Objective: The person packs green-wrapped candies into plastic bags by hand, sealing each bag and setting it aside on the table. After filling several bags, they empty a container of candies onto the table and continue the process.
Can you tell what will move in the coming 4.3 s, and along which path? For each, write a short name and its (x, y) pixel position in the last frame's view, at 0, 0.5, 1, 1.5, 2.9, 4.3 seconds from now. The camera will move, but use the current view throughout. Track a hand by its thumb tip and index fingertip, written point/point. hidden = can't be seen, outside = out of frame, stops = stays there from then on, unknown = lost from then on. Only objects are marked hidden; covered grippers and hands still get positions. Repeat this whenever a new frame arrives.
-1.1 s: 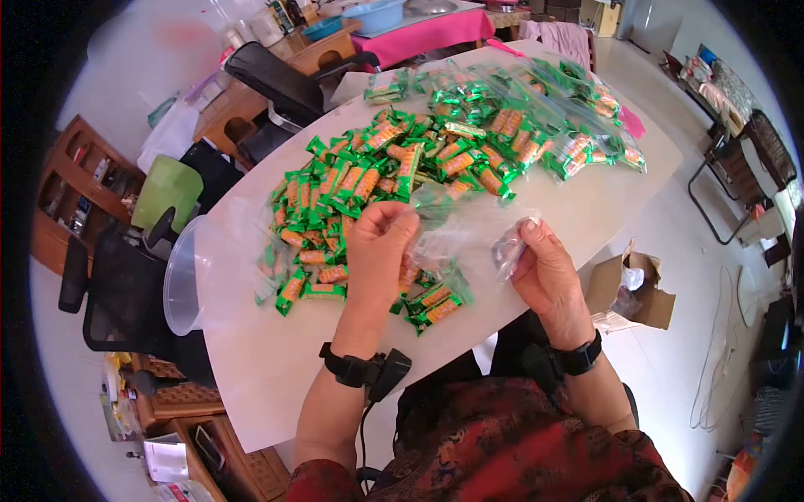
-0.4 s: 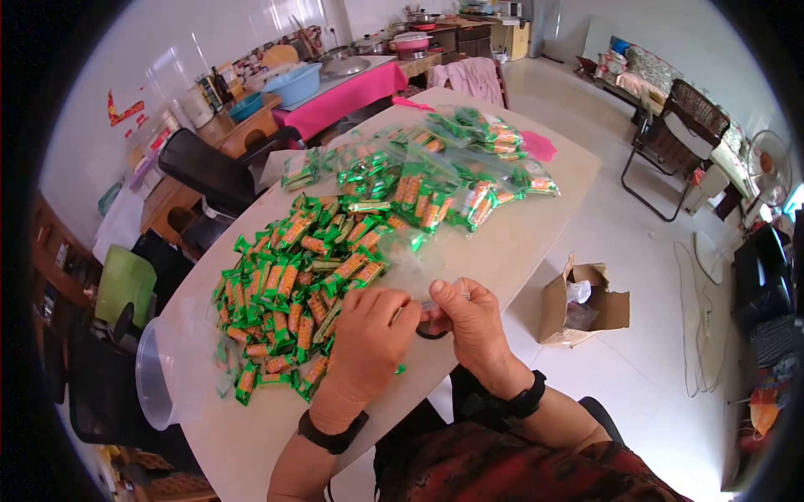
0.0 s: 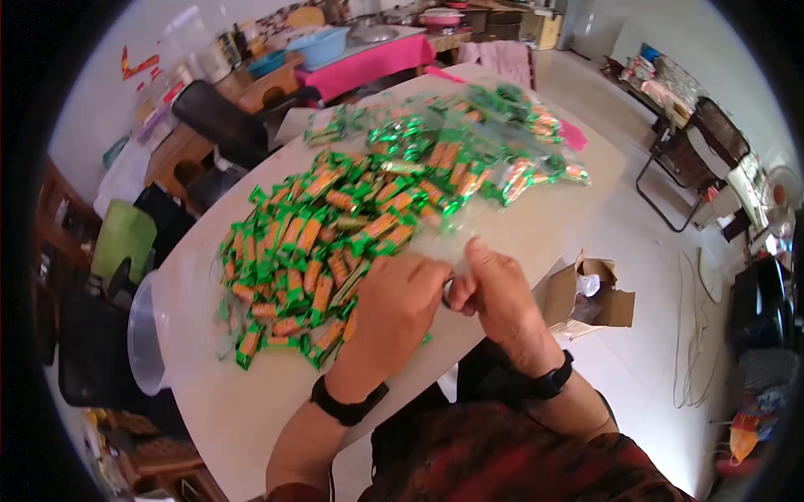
clear plastic zip bag: (446, 248) (419, 234) (428, 242) (439, 234) (438, 257) (479, 252)
left hand: (440, 283)/(442, 269) (416, 264)/(402, 264) (425, 273)/(406, 263) (416, 274)/(413, 260) (429, 274)/(429, 281) (399, 326)/(390, 306)
right hand: (471, 240)/(464, 277) (419, 253)/(424, 253) (430, 247)/(447, 252) (415, 279)/(428, 271) (444, 275)/(445, 278) (517, 258)/(521, 254)

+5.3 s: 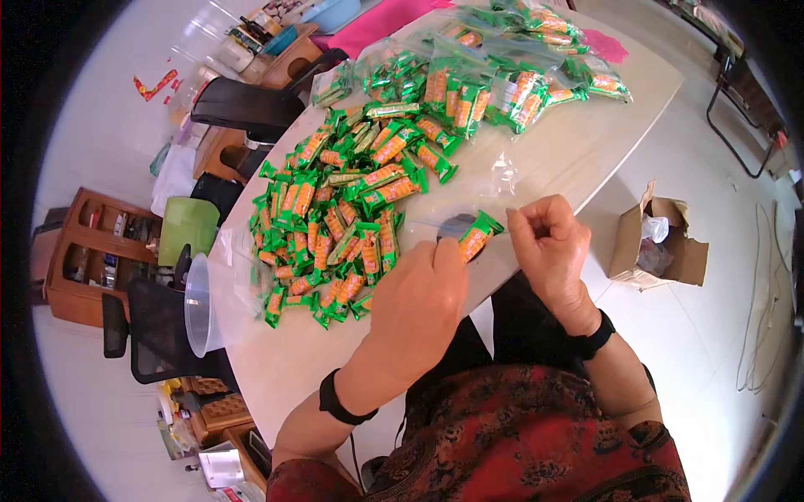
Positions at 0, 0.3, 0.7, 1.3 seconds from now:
clear plastic zip bag: (484, 188) (491, 204) (490, 215) (472, 202)
green-wrapped candy: (474, 240) (478, 204) (484, 178) (463, 172)
left hand: (454, 275)/(451, 253) (467, 231)/(454, 214) (469, 200)/(449, 186) (371, 279)/(361, 259)
right hand: (512, 212)/(527, 217) (495, 245)/(510, 250) (489, 270)/(506, 278) (498, 234)/(510, 241)

